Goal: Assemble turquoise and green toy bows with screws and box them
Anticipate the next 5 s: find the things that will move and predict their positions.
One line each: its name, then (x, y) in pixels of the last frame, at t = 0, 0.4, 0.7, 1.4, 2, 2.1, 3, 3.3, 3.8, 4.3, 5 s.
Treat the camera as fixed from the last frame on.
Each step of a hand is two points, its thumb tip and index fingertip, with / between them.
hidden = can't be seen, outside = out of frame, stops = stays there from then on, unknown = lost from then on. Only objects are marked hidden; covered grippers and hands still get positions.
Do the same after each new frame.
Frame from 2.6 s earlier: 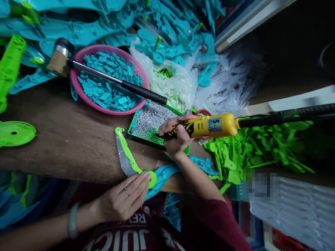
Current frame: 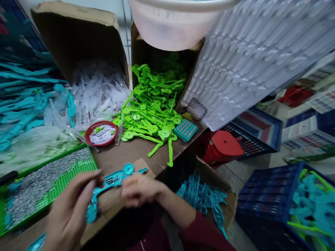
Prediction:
green bow limb base half: hidden hidden (126, 152) (59, 220) (50, 229) (53, 223) outside outside outside outside (99, 210)
right hand: (130, 196)/(137, 198) (124, 223)/(125, 213) (143, 161)/(137, 165) (107, 203)/(109, 199) (76, 240)/(79, 244) (73, 247)/(79, 250) outside outside outside outside (90, 226)/(100, 227)

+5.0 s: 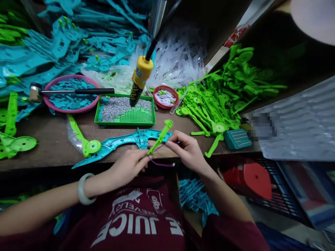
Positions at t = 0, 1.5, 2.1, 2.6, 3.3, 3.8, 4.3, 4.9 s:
green bow limb base half: (159, 141) (146, 119) (143, 124) (149, 139) (150, 142) (148, 143) (151, 143) (161, 141)
left hand: (150, 155)/(149, 161) (143, 141)/(146, 139) (143, 144)/(147, 133) (145, 155)/(153, 149) (150, 146)/(143, 163) (145, 151)/(140, 165) (144, 154)/(144, 160) (154, 152)/(153, 154)
right hand: (165, 144)/(167, 150) (158, 141)/(162, 143) (151, 147)/(148, 148) (157, 135)/(156, 138) (152, 142)/(152, 144) (153, 144)/(151, 146) (154, 146)/(150, 147) (160, 145)/(158, 149)

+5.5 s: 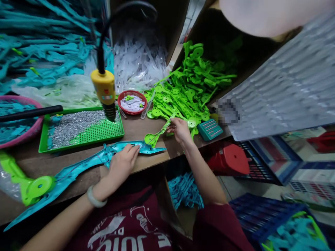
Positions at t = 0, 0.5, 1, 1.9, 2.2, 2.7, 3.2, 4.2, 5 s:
turquoise bow body: (102, 157) (84, 170) (84, 170) (84, 170) (84, 170) (84, 170) (84, 170) (86, 182) (82, 174)
green bow limb base half: (162, 131) (153, 147) (149, 145) (149, 149) (145, 153) (145, 152) (150, 146) (149, 148) (144, 154)
left hand: (138, 151)/(140, 148) (130, 171)/(133, 163) (136, 170)/(141, 173) (135, 163)/(136, 168) (132, 164)/(132, 168) (133, 167)/(131, 173) (124, 163)/(123, 168) (122, 160)/(123, 165) (132, 171)/(135, 166)
right hand: (169, 116)/(172, 121) (156, 133)/(160, 138) (153, 134)/(158, 138) (145, 155)/(148, 157) (142, 153)/(143, 155) (142, 153)/(143, 156) (144, 160)/(143, 162) (132, 163)/(131, 164) (142, 144)/(139, 145)

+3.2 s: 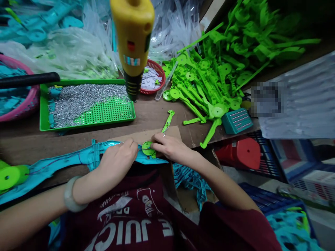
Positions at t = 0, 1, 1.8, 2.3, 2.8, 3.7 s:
turquoise bow body: (88, 156) (92, 165) (87, 159) (89, 154) (88, 157) (88, 157)
green bow limb base half: (162, 133) (161, 136) (159, 143) (165, 133) (168, 125) (160, 137)
clear plastic blade insert: (165, 83) (165, 83) (165, 83) (167, 83) (183, 137) (171, 138)
left hand: (132, 149)/(131, 154) (130, 147)/(131, 151) (142, 161)/(146, 155) (149, 160)/(149, 153) (163, 145)/(161, 136) (152, 164)/(150, 149)
right hand: (154, 148)/(153, 149) (142, 150)/(139, 151) (155, 131)/(150, 131) (163, 92)/(160, 90) (184, 145)/(177, 140) (165, 136)/(166, 136)

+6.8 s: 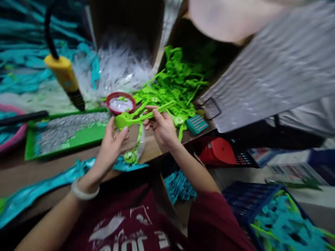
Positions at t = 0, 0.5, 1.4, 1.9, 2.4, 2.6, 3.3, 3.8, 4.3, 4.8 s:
yellow electric screwdriver: (65, 79) (65, 79) (65, 79) (65, 79) (65, 79) (65, 79) (65, 79) (65, 79) (65, 79) (96, 95)
green bow limb cover half: (139, 117) (139, 141) (139, 143) (137, 141) (137, 142) (137, 141) (138, 143) (138, 144) (134, 144) (125, 153)
left hand: (123, 131)/(114, 117) (131, 151)/(123, 149) (133, 170)/(132, 158) (133, 170)/(131, 158) (131, 172)/(131, 163) (130, 173)/(130, 164) (139, 149)/(138, 151) (140, 150)/(142, 151) (136, 154)/(136, 153) (98, 145)/(98, 140)
right hand: (155, 107)/(145, 108) (131, 160)/(128, 143) (135, 166)/(130, 154) (135, 168)/(128, 154) (138, 125)/(142, 127) (138, 125)/(139, 127) (139, 122)/(138, 128) (138, 134)/(139, 138) (132, 127)/(135, 118) (80, 98)/(88, 90)

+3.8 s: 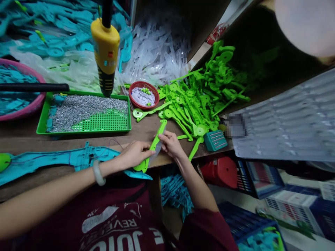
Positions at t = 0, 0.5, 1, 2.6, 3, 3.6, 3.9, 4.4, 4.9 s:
yellow electric screwdriver: (106, 54) (106, 54) (137, 83) (163, 161) (170, 98) (138, 88) (177, 113) (169, 123) (146, 91)
turquoise bow body: (80, 157) (80, 157) (80, 157) (87, 158) (87, 157) (87, 163) (84, 161) (83, 160) (87, 163)
green bow limb cover half: (154, 145) (150, 144) (140, 153) (149, 144) (146, 146) (146, 145) (148, 141) (148, 139) (146, 146)
left hand: (155, 151)/(155, 153) (150, 156)/(150, 153) (113, 136)/(114, 129) (133, 169)/(140, 160) stops
right hand: (158, 135)/(156, 138) (155, 126)/(159, 116) (111, 78)/(119, 70) (151, 175)/(154, 155) (129, 94)/(129, 94) (115, 85)/(120, 84) (176, 112)/(169, 109) (163, 134)/(161, 126) (119, 89)/(126, 90)

